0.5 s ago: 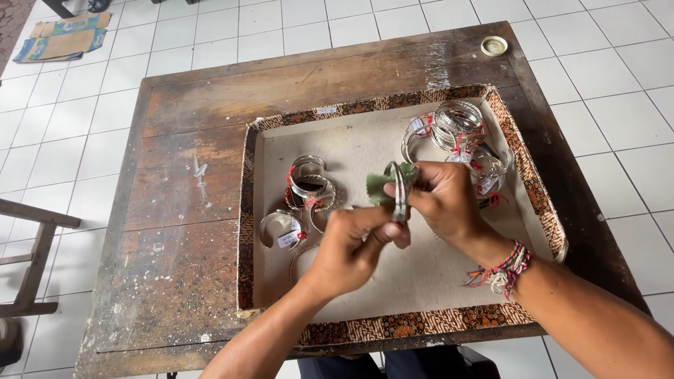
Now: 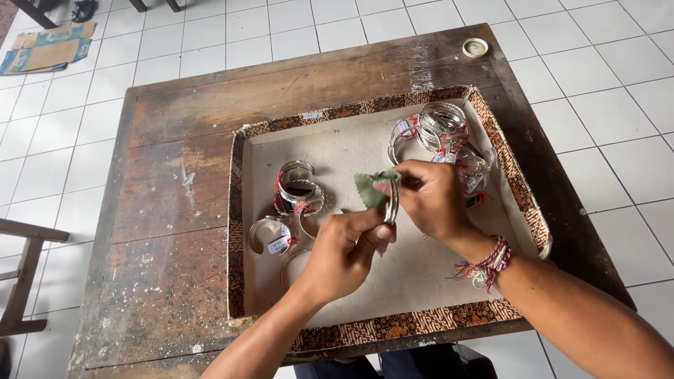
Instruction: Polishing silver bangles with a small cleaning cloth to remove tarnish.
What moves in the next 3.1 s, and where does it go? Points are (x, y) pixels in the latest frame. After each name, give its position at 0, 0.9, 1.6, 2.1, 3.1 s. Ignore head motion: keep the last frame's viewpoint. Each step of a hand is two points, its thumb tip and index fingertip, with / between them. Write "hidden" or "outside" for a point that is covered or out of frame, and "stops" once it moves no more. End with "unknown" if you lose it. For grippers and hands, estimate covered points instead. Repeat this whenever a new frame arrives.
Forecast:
left hand: (392, 223)/(391, 244) (398, 236)/(398, 246) (387, 218)/(390, 243) (391, 227)/(394, 239) (372, 237)/(399, 239)
right hand: (380, 182)/(382, 183) (373, 188)/(387, 200) (395, 184)/(382, 187) (372, 187)/(387, 203) (378, 184)/(379, 184)

